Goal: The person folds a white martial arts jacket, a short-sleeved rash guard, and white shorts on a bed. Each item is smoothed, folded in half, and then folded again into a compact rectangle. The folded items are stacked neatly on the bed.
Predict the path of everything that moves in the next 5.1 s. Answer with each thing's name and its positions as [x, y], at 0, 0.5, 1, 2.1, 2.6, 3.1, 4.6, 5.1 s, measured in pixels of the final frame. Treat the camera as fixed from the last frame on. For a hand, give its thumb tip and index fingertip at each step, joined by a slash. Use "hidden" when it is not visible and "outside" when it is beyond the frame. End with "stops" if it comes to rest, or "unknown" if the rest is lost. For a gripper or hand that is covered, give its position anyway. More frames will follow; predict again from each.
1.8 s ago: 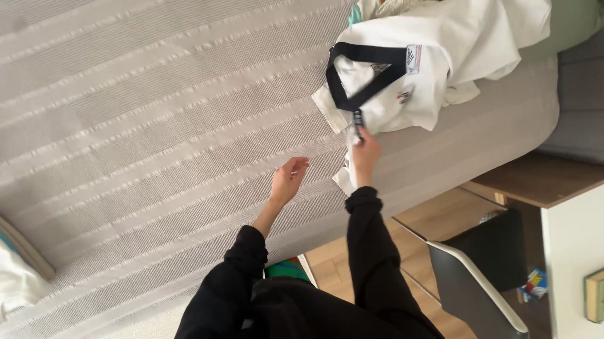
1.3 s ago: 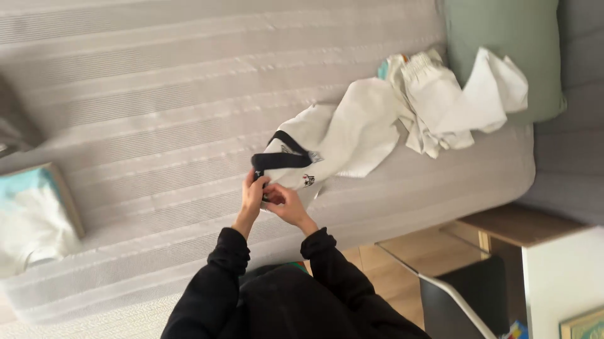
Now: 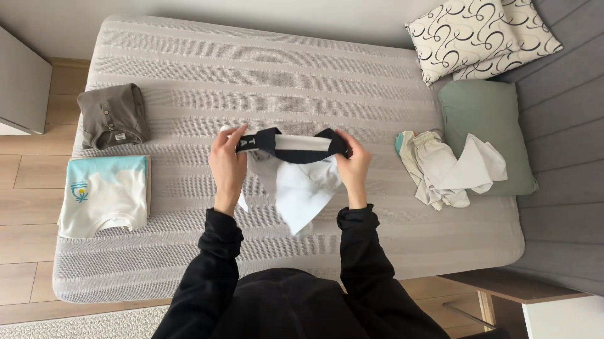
white taekwondo jacket with black collar: [294, 179] [291, 163] [292, 131] [283, 161] [272, 164] [262, 139] [266, 172] [267, 185]
left hand: [238, 146]/[249, 127] [233, 131]/[241, 117] [225, 114]/[233, 83] [239, 126]/[244, 119] [241, 132]/[242, 129] [259, 149]/[249, 130] [235, 226]/[229, 228] [235, 253]/[231, 258]
right hand: [338, 155]/[335, 130] [346, 134]/[349, 129] [383, 108]/[376, 92] [333, 117]/[336, 119] [313, 122]/[312, 121] [290, 144]/[290, 133] [314, 218]/[317, 219] [312, 241]/[321, 241]

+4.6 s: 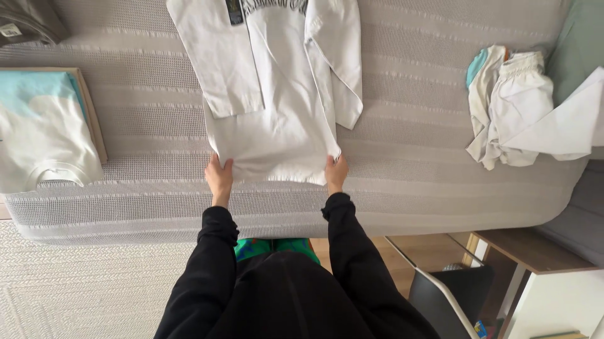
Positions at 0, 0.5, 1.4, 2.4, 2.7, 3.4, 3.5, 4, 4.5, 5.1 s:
white taekwondo jacket with black collar: [276, 85] [273, 100] [273, 100] [285, 86] [282, 83] [271, 91] [270, 91] [267, 93] [273, 92] [280, 90]
left hand: [231, 158]/[223, 158] [229, 186]/[225, 188] [222, 184]/[210, 188] [257, 140]/[246, 130] [258, 140]/[247, 129] [266, 143]/[263, 129] [243, 156]/[235, 143] [229, 178]/[213, 173] [238, 189]/[235, 172] [258, 189]/[267, 181]
right hand: [329, 157]/[333, 157] [320, 179]/[330, 177] [331, 147]/[342, 145] [398, 108]/[420, 115] [319, 108]/[321, 102] [279, 99]/[289, 91] [265, 106]/[291, 83] [297, 71]/[302, 65] [317, 40]/[323, 45] [358, 25]/[357, 34]

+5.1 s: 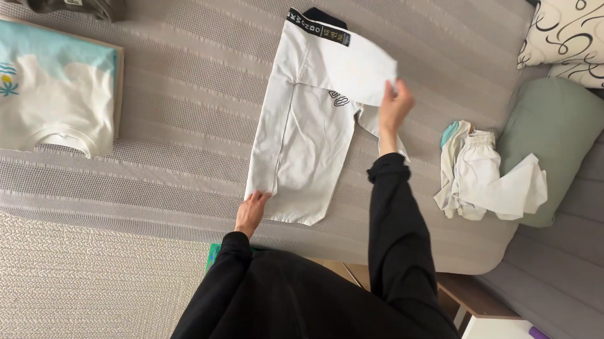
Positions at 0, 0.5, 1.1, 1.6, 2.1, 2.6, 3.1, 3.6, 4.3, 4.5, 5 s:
white taekwondo jacket with black collar: [307, 118] [309, 123] [315, 131] [330, 115] [330, 113] [333, 106] [332, 112] [329, 105] [315, 112] [316, 125] [312, 130]
left hand: [260, 203]/[270, 196] [257, 193]/[244, 184] [257, 215]/[251, 216] [298, 162]/[300, 149] [347, 138]/[350, 115] [347, 118]/[348, 111] [327, 68]/[325, 59] [280, 54]/[279, 44] [278, 107]/[265, 92] [303, 167]/[300, 161] [314, 215]/[307, 213]
right hand: [390, 81]/[386, 87] [295, 154]/[289, 145] [295, 206]/[292, 198] [383, 153]/[390, 148] [420, 140]/[417, 141] [347, 167]/[364, 153] [319, 190]/[326, 185] [311, 181]/[314, 178] [305, 182]/[311, 178] [325, 191]/[328, 188] [329, 202]/[331, 202]

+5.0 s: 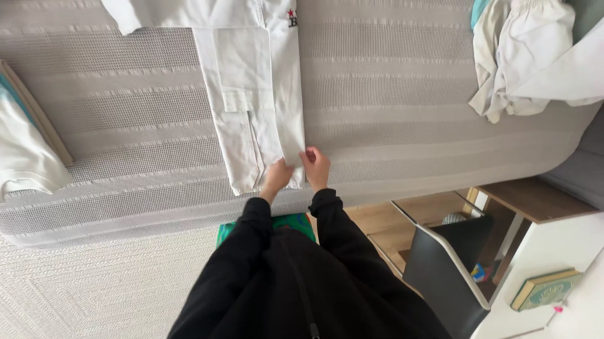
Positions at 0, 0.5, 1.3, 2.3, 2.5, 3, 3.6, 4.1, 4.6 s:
white taekwondo jacket with black collar: [255, 71] [239, 35] [229, 24] [243, 49] [251, 49] [256, 69] stops
white T-shirt with yellow and teal sleeves: [485, 47] [485, 47] [485, 47] [485, 47] [485, 47] [485, 47] [485, 47] [485, 47] [442, 78]
white trousers with elastic waistband: [545, 58] [545, 58] [545, 58] [545, 58] [545, 58] [545, 58] [545, 58] [545, 58] [508, 78]
left hand: [295, 168]/[289, 167] [182, 52]/[175, 48] [143, 5]/outside [236, 100]/[217, 89] [244, 102]/[226, 80] [360, 125]/[376, 109] [443, 99]/[466, 79] [483, 82]/[477, 49] [428, 85]/[417, 78]
right hand: [300, 151]/[304, 151] [271, 59]/[269, 32] [244, 20]/[242, 5] [270, 97]/[277, 96] [280, 100]/[290, 96] [363, 124]/[373, 108] [460, 89]/[468, 75] [483, 82]/[517, 61] [441, 117]/[444, 113]

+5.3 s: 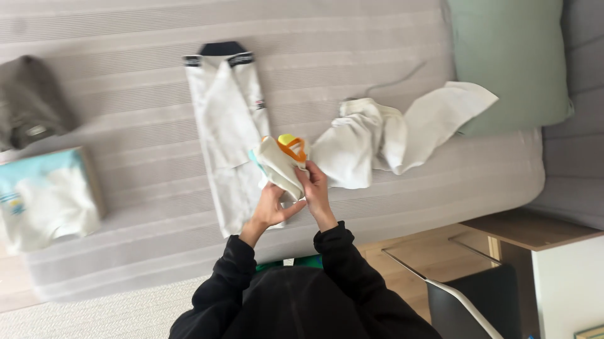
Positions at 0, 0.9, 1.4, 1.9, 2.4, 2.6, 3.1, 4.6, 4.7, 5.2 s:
white T-shirt with yellow and teal sleeves: [281, 165] [207, 182] [213, 176] [254, 182] [291, 158] [301, 146] [266, 165] [213, 159] [220, 172] [226, 194]
white trousers with elastic waistband: [387, 137] [387, 137] [387, 137] [374, 137] [390, 131] stops
left hand: [304, 206]/[298, 194] [215, 193]/[216, 169] [232, 172]/[233, 170] [268, 183]/[260, 181] [298, 159]/[287, 158] [313, 156]/[304, 145] [245, 167]/[241, 146] [166, 154]/[172, 149] [178, 183]/[185, 189] [173, 147]/[176, 147]
right hand: [295, 169]/[293, 163] [222, 185]/[214, 179] [228, 175]/[226, 165] [282, 186]/[291, 182] [342, 145]/[338, 151] [338, 143]/[336, 142] [279, 166]/[274, 157] [263, 139]/[260, 136] [269, 168]/[272, 172] [261, 132]/[266, 134]

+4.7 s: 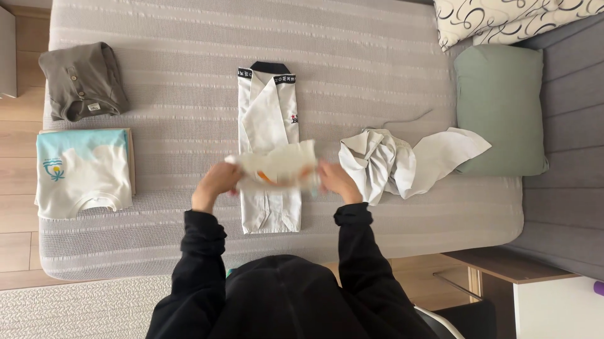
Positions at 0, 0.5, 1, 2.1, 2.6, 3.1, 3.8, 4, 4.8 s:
white T-shirt with yellow and teal sleeves: [276, 168] [275, 188] [270, 157] [264, 153] [264, 146] [258, 142] [263, 145] [267, 144] [275, 151]
left hand: [239, 171]/[240, 179] [237, 140]/[238, 141] [230, 117]/[231, 115] [232, 203]/[220, 207] [228, 135]/[224, 138] [224, 160]/[217, 147] [255, 207]/[246, 195] [257, 205]/[249, 200] [295, 137]/[299, 128]
right hand: [320, 171]/[319, 175] [314, 140]/[316, 143] [306, 114]/[306, 115] [310, 196]/[310, 183] [233, 144]/[224, 133] [235, 122]/[236, 124] [252, 115]/[253, 114] [251, 126]/[258, 122] [299, 144]/[310, 140]

